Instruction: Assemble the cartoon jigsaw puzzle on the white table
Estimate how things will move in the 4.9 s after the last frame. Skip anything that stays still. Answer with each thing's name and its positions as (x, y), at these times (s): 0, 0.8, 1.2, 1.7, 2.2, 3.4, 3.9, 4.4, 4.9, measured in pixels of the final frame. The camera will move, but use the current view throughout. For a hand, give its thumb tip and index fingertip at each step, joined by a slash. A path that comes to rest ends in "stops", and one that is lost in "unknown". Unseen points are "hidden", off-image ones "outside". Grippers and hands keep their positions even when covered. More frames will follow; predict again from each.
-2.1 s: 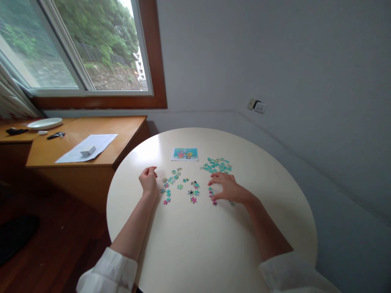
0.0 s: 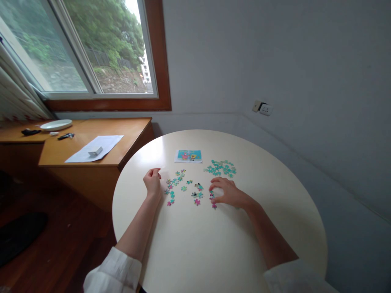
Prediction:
left hand: (158, 171)/(160, 170) (166, 172)/(168, 171) (175, 178)/(177, 170) (175, 177)/(176, 172) (174, 178)/(178, 175) stops

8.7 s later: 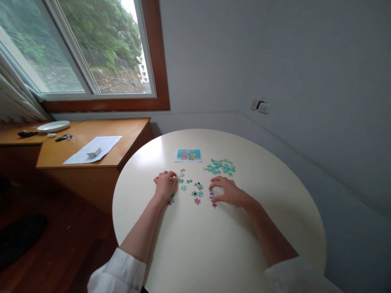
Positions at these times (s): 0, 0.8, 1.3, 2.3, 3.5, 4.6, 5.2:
small teal and yellow puzzle piece: (173, 178) (175, 178) (175, 173) (170, 173) (171, 172) (173, 171) (182, 175)
left hand: (176, 179)/(177, 177) (175, 178)/(177, 177) (176, 175)/(179, 172) (169, 172)/(167, 170) (169, 171)/(169, 169) (173, 171)/(171, 170) (182, 176)/(182, 174)

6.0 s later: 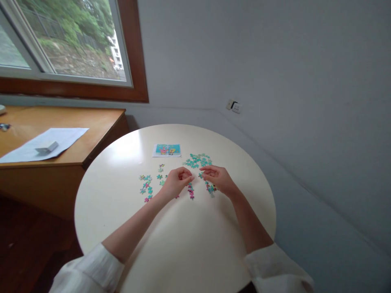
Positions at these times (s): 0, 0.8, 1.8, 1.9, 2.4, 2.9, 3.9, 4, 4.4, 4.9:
small teal and yellow puzzle piece: (192, 177) (213, 180) (213, 183) stops
left hand: (195, 178)/(191, 178) (194, 193)/(199, 194) (214, 220)/(216, 201) (214, 220)/(216, 201) (214, 220)/(215, 201) (214, 219)/(214, 201) (214, 220)/(215, 202) (214, 220)/(215, 202) (214, 219)/(215, 202) (213, 216)/(215, 200)
right hand: (201, 176)/(200, 171) (211, 180)/(211, 179) (210, 183)/(211, 183) (210, 184)/(212, 183) (211, 184)/(212, 183) (210, 184)/(212, 182) (210, 184)/(210, 184) (210, 185)/(210, 183) (213, 177)/(213, 177) (216, 177)/(214, 181)

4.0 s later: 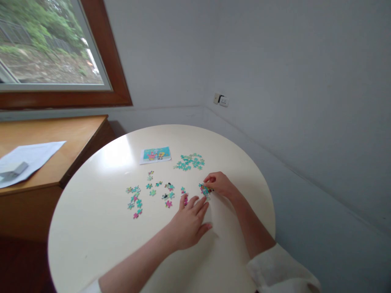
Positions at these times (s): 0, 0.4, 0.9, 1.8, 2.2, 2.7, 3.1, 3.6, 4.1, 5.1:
left hand: (212, 226)/(211, 205) (211, 225)/(211, 204) (210, 222)/(210, 203) (211, 222)/(210, 202) (208, 214)/(208, 197) (164, 179)/(166, 179) (165, 182)/(166, 185) (167, 181)/(168, 182) (169, 182)/(169, 185) (186, 206)/(187, 196)
right hand: (204, 186)/(204, 184) (207, 177)/(207, 176) (210, 177)/(208, 181) (209, 172)/(206, 176) (208, 170)/(205, 172) (210, 168)/(207, 171) (211, 169)/(208, 171) (210, 169)/(208, 171) (210, 170)/(207, 172) (206, 207)/(197, 186)

